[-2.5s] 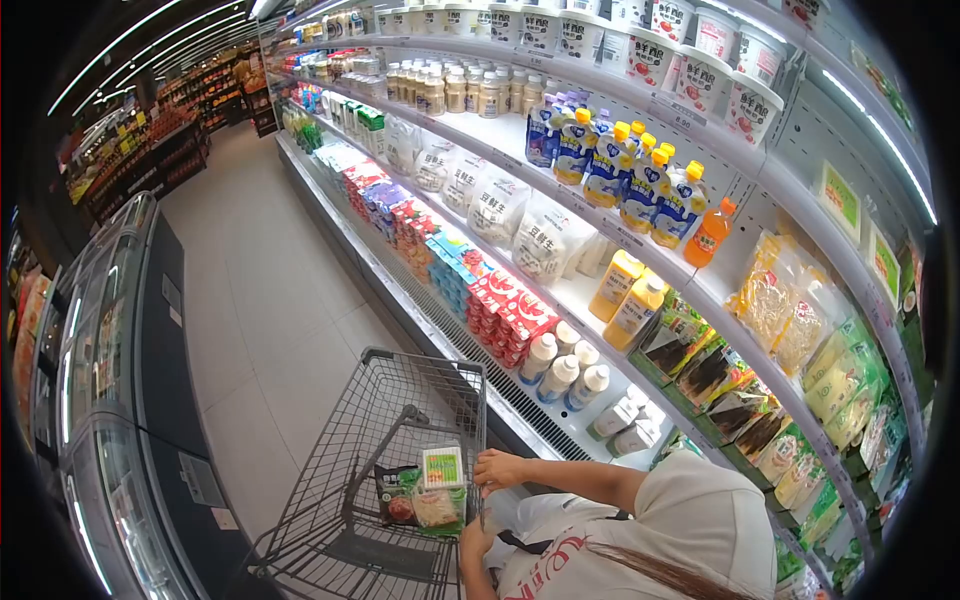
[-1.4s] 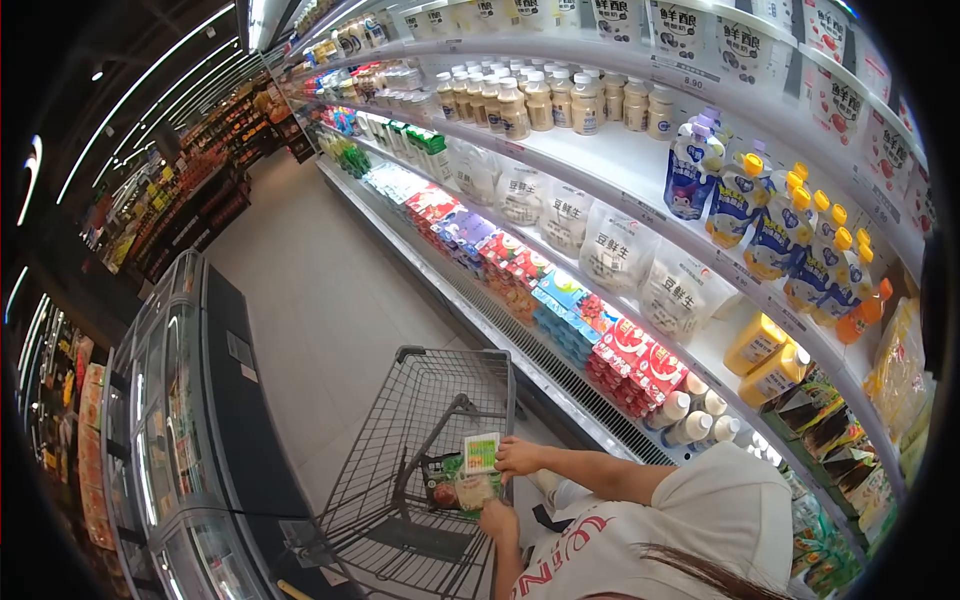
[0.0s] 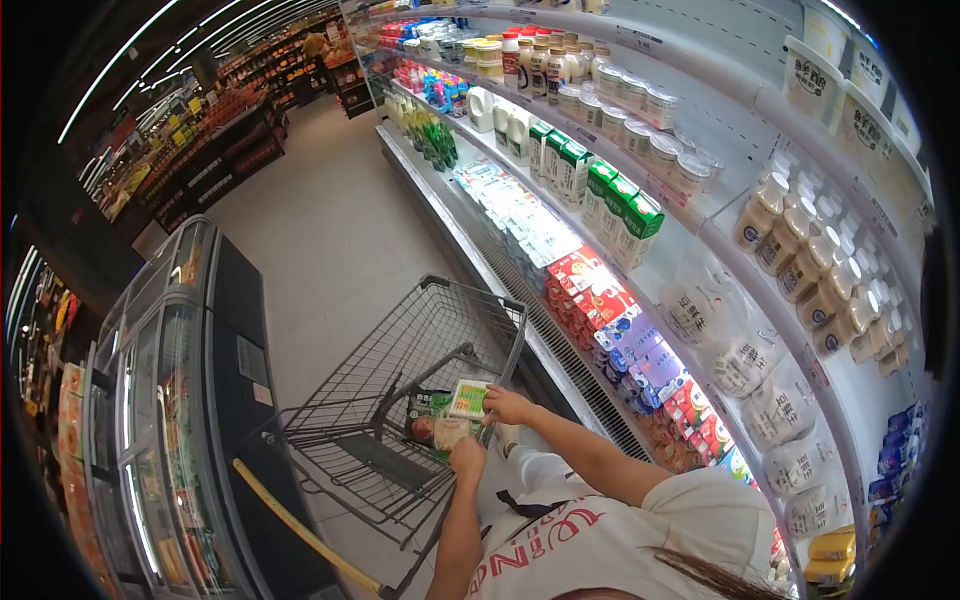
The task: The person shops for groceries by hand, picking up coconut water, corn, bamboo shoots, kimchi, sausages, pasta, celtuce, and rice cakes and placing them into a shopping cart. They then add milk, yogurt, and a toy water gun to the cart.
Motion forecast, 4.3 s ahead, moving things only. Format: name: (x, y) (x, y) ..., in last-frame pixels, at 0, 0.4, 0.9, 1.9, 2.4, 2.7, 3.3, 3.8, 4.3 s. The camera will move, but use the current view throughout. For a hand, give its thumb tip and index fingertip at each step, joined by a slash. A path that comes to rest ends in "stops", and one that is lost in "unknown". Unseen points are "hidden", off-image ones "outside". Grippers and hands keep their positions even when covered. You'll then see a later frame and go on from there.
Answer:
wire shopping cart: (398, 420) (364, 326) (347, 248) (371, 100) (371, 100) (371, 100) (371, 100) (330, 217) (332, 214)
beige yogurt drink bottle with blue label: hidden outside outside outside outside (421, 126) (379, 219) (409, 242) (409, 251)
left hand: (478, 442)/(474, 444) (437, 361)/(433, 365) (403, 286)/(401, 290) (539, 10)/outside (486, 23)/(472, 4) (418, 139)/(410, 130) (374, 235)/(371, 239) (403, 255)/(404, 261) (395, 259)/(395, 251)
right hand: (483, 425)/(486, 411) (439, 344)/(444, 334) (406, 273)/(411, 265) outside (485, 2)/outside (439, 114)/(428, 123) (377, 212)/(389, 210) (412, 244)/(421, 250) (405, 262)/(410, 265)

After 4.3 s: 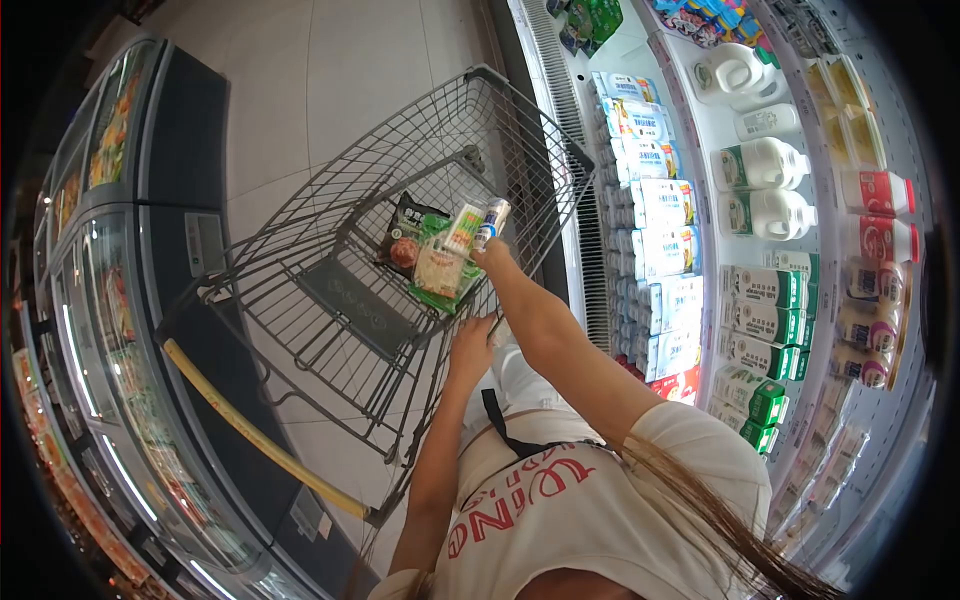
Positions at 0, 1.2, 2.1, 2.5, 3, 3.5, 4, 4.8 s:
wire shopping cart: (390, 262) (395, 272) (380, 157) (346, 92) (337, 45) (331, 14) (334, 26) (334, 26)
beige yogurt drink bottle with blue label: (490, 223) outside stops
left hand: (493, 337)/(493, 314) (465, 344)/(468, 336) (435, 234)/(435, 226) (422, 150)/(418, 146) (404, 70)/(397, 68) (383, 27)/(377, 27) outside unknown
right hand: (477, 243)/(483, 242) (503, 312)/(508, 290) (462, 193)/(469, 174) (441, 115)/(448, 101) (416, 41)/(424, 31) outside unknown

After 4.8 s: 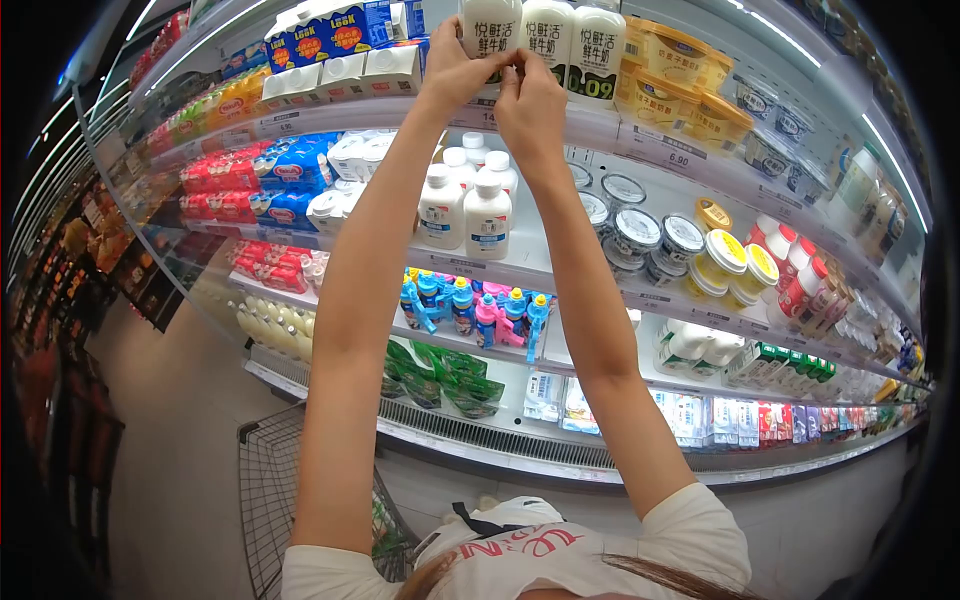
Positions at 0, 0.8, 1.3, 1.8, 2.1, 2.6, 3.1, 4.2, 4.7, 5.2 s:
wire shopping cart: (307, 502) (307, 502) (307, 502) (307, 502) (307, 502) (263, 549) (274, 542) (246, 497) (248, 517) (248, 517)
white fresh milk bottle: (489, 37) (385, 455) (348, 505) (347, 486) (268, 482) stops
left hand: (509, 54)/(471, 24) (356, 480)/(356, 467) (321, 531)/(324, 525) (335, 522)/(332, 522) (341, 522)/(338, 515) (390, 541)/(387, 541) (372, 547)/(369, 543) (298, 513)/(288, 519) (199, 143)/(193, 109) (198, 128)/(191, 111)
right hand: (511, 68)/(516, 55) (327, 432)/(336, 427) (305, 500)/(312, 491) (322, 497)/(331, 492) (331, 519)/(333, 517) (371, 532)/(364, 521) (357, 534)/(351, 521) (272, 458)/(268, 445) (224, 134)/(226, 103) (213, 115)/(198, 105)

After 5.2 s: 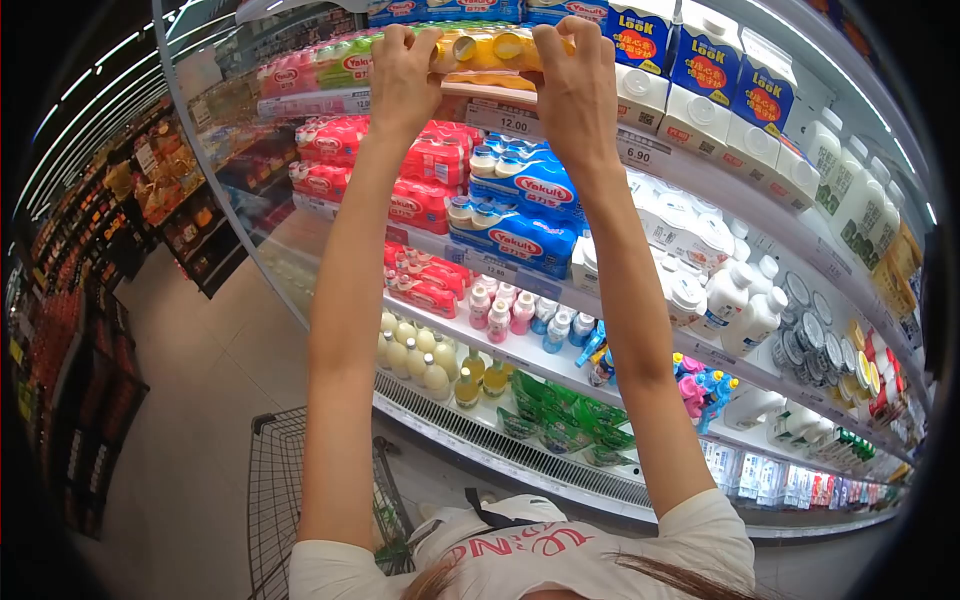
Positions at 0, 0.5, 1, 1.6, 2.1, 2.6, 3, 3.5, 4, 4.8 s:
yellow Yakult multipack: (487, 51) (326, 395) (306, 502) (294, 529) (303, 531) stops
green Yakult multipack: (348, 63) (348, 63) (348, 63) (348, 63) (348, 63) (348, 63) (348, 63) (369, 63) (365, 55) (282, 435)
left hand: (438, 67)/(441, 33) (282, 417)/(261, 401) (296, 533)/(282, 528) (304, 553)/(295, 554) (317, 552)/(306, 552) (329, 505)/(324, 502) (341, 422)/(337, 413) (371, 105)/(344, 74) (382, 96)/(346, 63) (261, 474)/(254, 466)
right hand: (535, 64)/(534, 33) (339, 386)/(351, 354) (294, 469)/(298, 463) (288, 513)/(279, 508) (297, 513)/(291, 509) (358, 517)/(354, 513) (388, 488)/(381, 477) (391, 75)/(424, 52) (382, 37)/(419, 25) (271, 396)/(276, 388)

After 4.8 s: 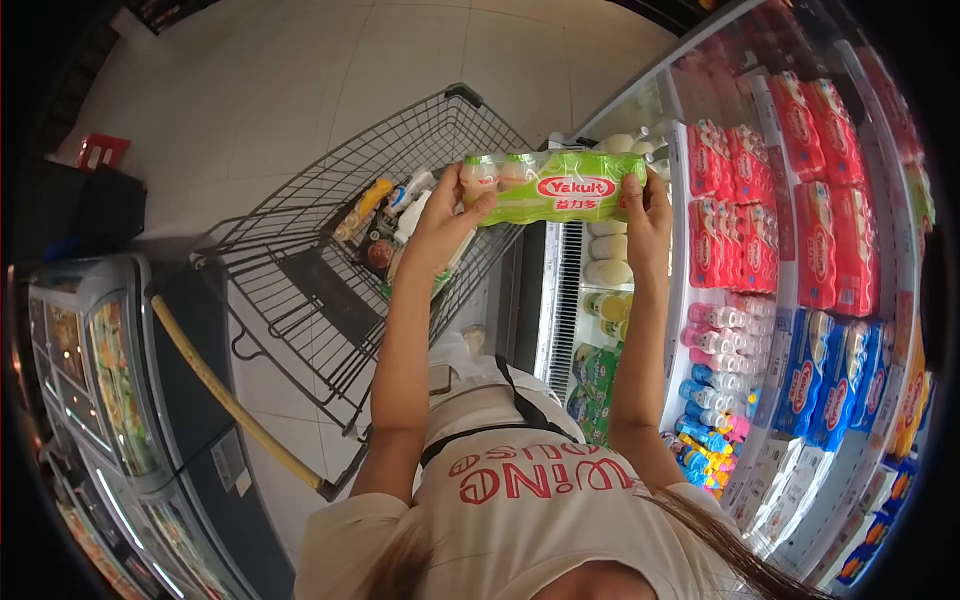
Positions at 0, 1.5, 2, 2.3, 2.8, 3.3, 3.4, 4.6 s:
wire shopping cart: (357, 262) (357, 262) (385, 263) (388, 270) (385, 277) (388, 243) stops
green Yakult multipack: (552, 187) (364, 227) stops
red yogurt drink multipack: (705, 243) (705, 243) (705, 243) (705, 243) (705, 243) (705, 243) (705, 243) (490, 227)
left hand: (494, 196)/(484, 168) (365, 259)/(357, 250) (437, 354)/(438, 345) (437, 367)/(433, 355) (427, 383)/(423, 372) (671, 259)/(677, 235) (684, 241)/(691, 217) (464, 238)/(464, 215)
right hand: (629, 177)/(626, 168) (411, 260)/(407, 249) (433, 338)/(440, 326) (429, 349)/(439, 326) (423, 359)/(434, 350) (677, 304)/(694, 307) (692, 302)/(707, 305) (544, 212)/(552, 189)

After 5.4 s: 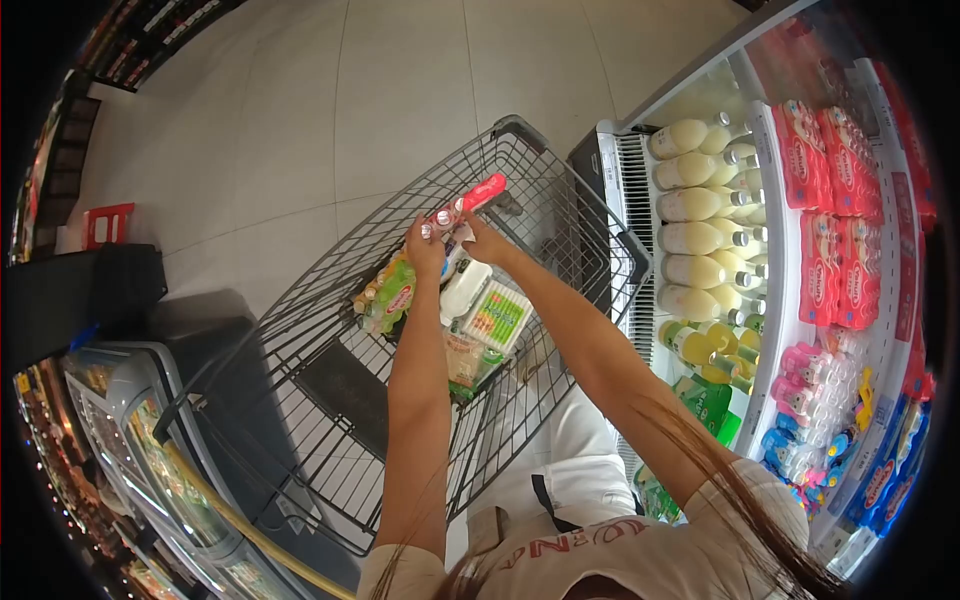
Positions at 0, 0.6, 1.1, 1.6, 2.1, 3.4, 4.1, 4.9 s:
wire shopping cart: (405, 337) (401, 377) (438, 411) (451, 424) (470, 476) (447, 494) stops
pink toy water gun bottle: (724, 555) (724, 555) (724, 555) (724, 555) (724, 555) (730, 553) (726, 555) (542, 463)
left hand: (437, 229)/(420, 213) (512, 448)/(506, 439) (525, 472)/(515, 471) (527, 492)/(510, 483) (529, 527)/(522, 515) (645, 579)/(658, 574) (702, 581)/(709, 555) (541, 518)/(518, 493)
right hand: (460, 246)/(463, 206) (513, 457)/(516, 448) (523, 475)/(532, 457) (525, 496)/(525, 476) (551, 550)/(560, 538) outside outside (589, 525)/(579, 521)

